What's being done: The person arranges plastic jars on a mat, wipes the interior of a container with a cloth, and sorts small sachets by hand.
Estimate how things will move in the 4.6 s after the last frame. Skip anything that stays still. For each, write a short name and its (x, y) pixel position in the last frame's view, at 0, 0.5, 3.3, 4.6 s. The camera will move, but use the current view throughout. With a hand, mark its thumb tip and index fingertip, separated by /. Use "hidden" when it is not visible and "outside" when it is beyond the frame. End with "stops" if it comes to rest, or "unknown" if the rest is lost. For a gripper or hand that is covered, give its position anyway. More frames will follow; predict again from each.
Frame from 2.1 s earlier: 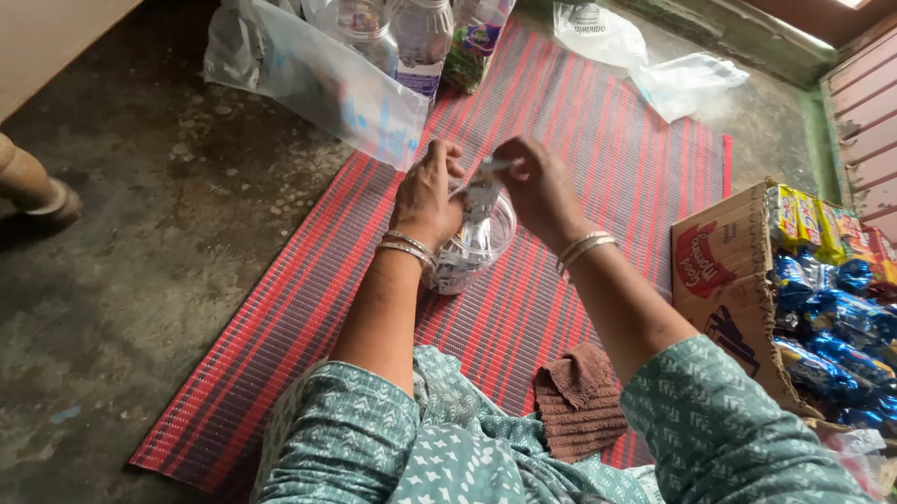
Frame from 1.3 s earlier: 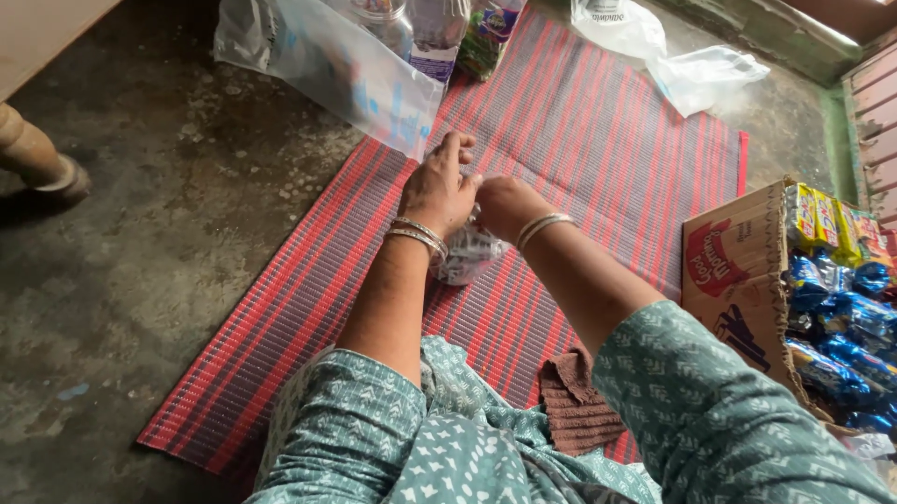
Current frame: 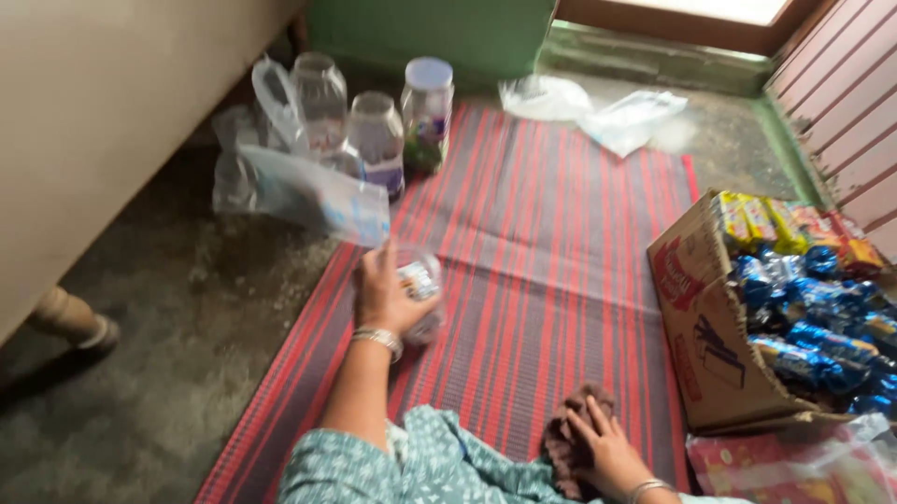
clear round jar of white sachets: (416, 294) (325, 257) (233, 272) (233, 272)
bunch of white sachets: (416, 284) (325, 242) (211, 271) (211, 271)
clear jar with purple label: (376, 144) (376, 144) (412, 177) (544, 323)
square clear jar with red label: (336, 171) (336, 171) (341, 188) (493, 341)
left hand: (435, 297)/(391, 235) (354, 252)/(295, 197) (403, 182)/(395, 170) (513, 191)/(503, 139)
right hand: (576, 472)/(567, 408) (580, 426)/(554, 388) unknown

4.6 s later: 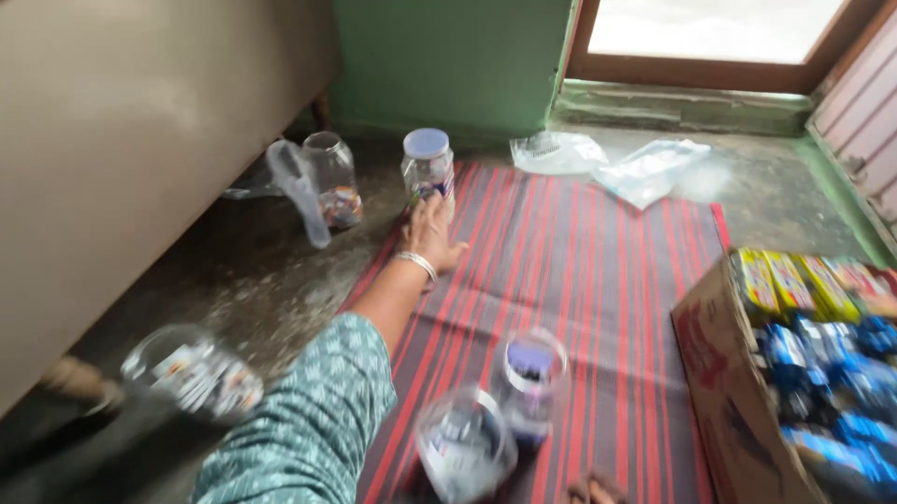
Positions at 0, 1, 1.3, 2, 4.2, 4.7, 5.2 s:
lidded jar of green candies: (429, 174) (412, 189) (413, 252) (453, 415) (636, 419) stops
tall ribbed clear jar: (332, 179) (332, 179) (332, 179) (332, 179) (332, 179) (332, 179) (139, 177)
bunch of orange and white sachets: (339, 206) (339, 206) (339, 206) (339, 206) (339, 206) (339, 206) (191, 209)
left hand: (465, 248)/(447, 201) (431, 192)/(392, 147) (431, 240)/(397, 192) (475, 421)/(436, 341) (523, 281)/(501, 231) (196, 204)/(99, 120) (144, 213)/(105, 195)
right hand: (566, 479)/(555, 446) (558, 461)/(559, 441) (569, 443)/(566, 427) outside unknown

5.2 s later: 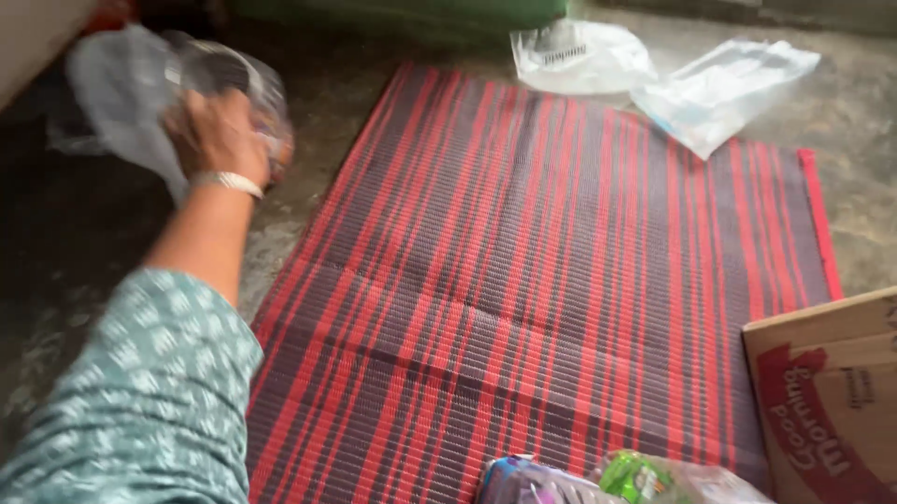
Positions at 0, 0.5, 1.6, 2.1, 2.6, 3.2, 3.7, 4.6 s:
tall ribbed clear jar: (238, 109) (244, 213) (546, 308) (550, 447) (600, 384) (608, 397) (598, 394) (605, 406)
bunch of orange and white sachets: (273, 143) (322, 246) (580, 345) (570, 480) (665, 432) (590, 447) (588, 470) (560, 487)
left hand: (267, 130)/(243, 111) (261, 283)/(209, 266) (571, 410)/(543, 382) outside (580, 428)/(553, 414) (517, 456)/(486, 409) stops
right hand: (598, 477)/(594, 442) (523, 399)/(513, 369) (601, 406)/(595, 376) (631, 474)/(633, 451) (714, 441)/(670, 415) (618, 440)/(671, 370) (593, 456)/(627, 367) (614, 477)/(650, 399)

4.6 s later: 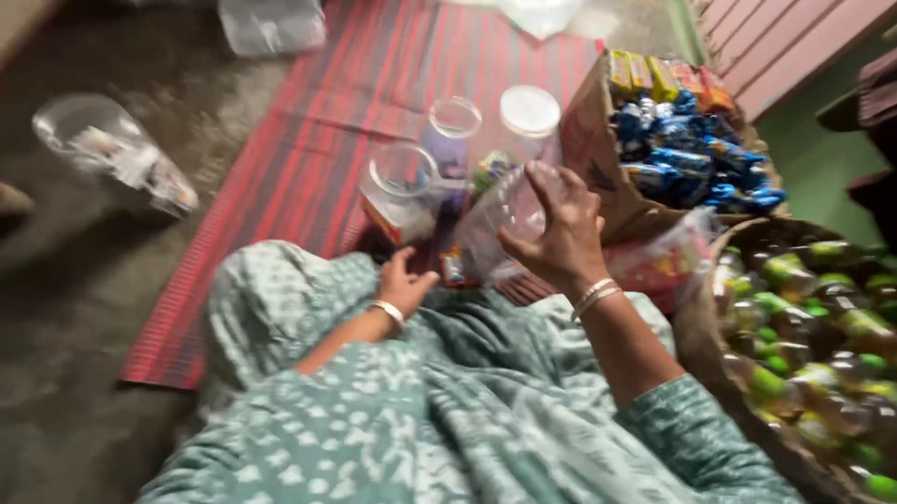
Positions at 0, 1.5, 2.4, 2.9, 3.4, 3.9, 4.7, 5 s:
tall ribbed clear jar: (505, 227) (562, 222) (413, 143) (493, 237) (443, 283) (447, 305) (454, 302) (461, 303)
brown knitted cloth: (526, 288) (526, 288) (541, 267) (595, 243) (478, 252) (482, 244) (487, 246) (522, 269)
bunch of orange and white sachets: (467, 265) (525, 222) stops
left hand: (435, 277)/(410, 250) (469, 266)/(451, 222) (405, 214)/(375, 202) (444, 252)/(429, 234) (447, 304)/(453, 291) (447, 306)/(458, 289) (450, 344)/(460, 319) (424, 298)/(444, 288)
right hand: (507, 241)/(531, 172) (628, 214)/(653, 171) (533, 284)/(536, 272) (611, 227)/(607, 227) (492, 275)/(480, 254) (483, 263)/(463, 239) (502, 249)/(496, 235) (527, 262)/(516, 250)

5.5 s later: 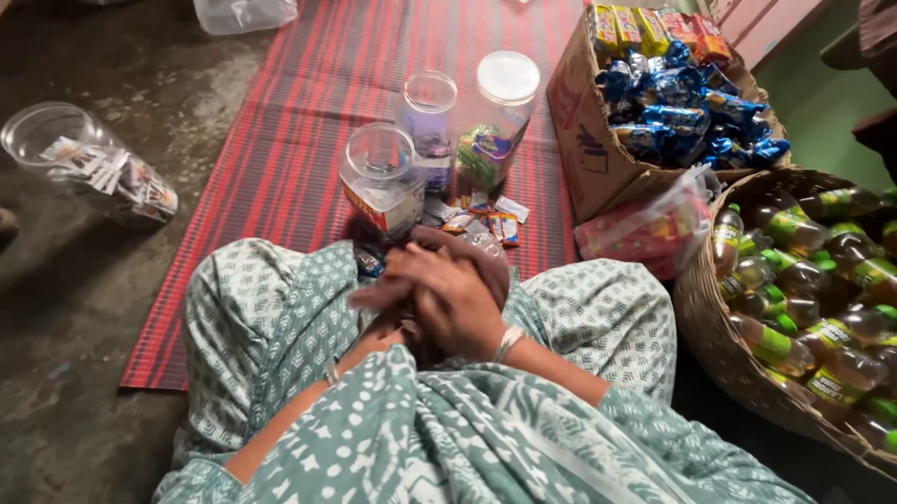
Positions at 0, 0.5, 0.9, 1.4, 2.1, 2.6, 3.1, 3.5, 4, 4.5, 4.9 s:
tall ribbed clear jar: (455, 280) (425, 304) (441, 300) (443, 292) (441, 293) (436, 284) (439, 303) (462, 276) (449, 287) (430, 283) (449, 265)
brown knitted cloth: (455, 263) (475, 254) (438, 249) (470, 240) (489, 234) (544, 222) (469, 239) (441, 276) (493, 249) (482, 251) (511, 237)
left hand: (422, 318)/(432, 289) (435, 320)/(450, 292) (452, 341)/(474, 319) (427, 276)/(448, 261) (449, 352)/(471, 329) (429, 299)/(438, 272) (444, 341)/(456, 306) (455, 356)/(471, 323) (449, 357)/(471, 322) (431, 267)/(443, 239) (524, 287)/(539, 257)
right hand: (427, 286)/(404, 263) (461, 264)/(440, 249) (446, 240)/(432, 234) (483, 243)/(477, 227) (488, 223)/(481, 224) (489, 221)/(481, 213) (479, 239)/(471, 231) (410, 325)/(390, 310) (495, 220)/(485, 245) (487, 282)/(498, 252) (513, 274)/(529, 235)

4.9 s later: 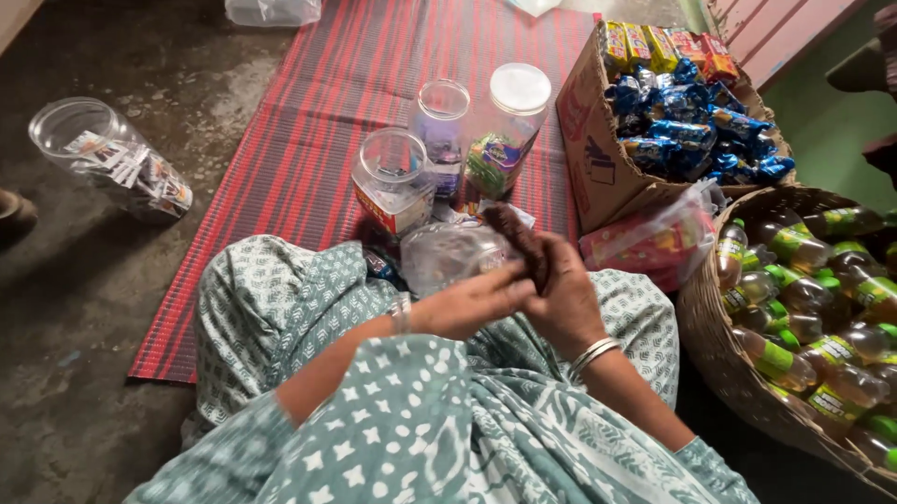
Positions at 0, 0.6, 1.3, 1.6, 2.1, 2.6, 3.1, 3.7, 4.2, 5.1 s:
tall ribbed clear jar: (455, 262) (497, 272) (502, 310) (507, 311) (515, 302) (520, 297) (520, 300) (523, 303) (523, 272) (489, 185)
brown knitted cloth: (516, 238) (678, 246) (466, 324) (468, 312) (465, 266) (470, 264) (462, 264) (464, 270) (472, 241) (450, 139)
left hand: (529, 285)/(543, 258) (484, 321)/(497, 222) (504, 303)/(517, 256) (495, 352)/(516, 270) (454, 259)/(454, 245) (451, 246)/(470, 238) (449, 251)/(471, 247) (450, 251)/(470, 249) (440, 225)/(464, 224) (407, 136)/(447, 127)
right hand: (517, 274)/(534, 237) (701, 238)/(701, 226) (501, 332)/(482, 314) (467, 322)/(448, 294) (474, 290)/(461, 263) (472, 274)/(463, 273) (462, 275)/(449, 264) (487, 289)/(480, 266) (478, 242)/(472, 237) (425, 171)/(431, 144)

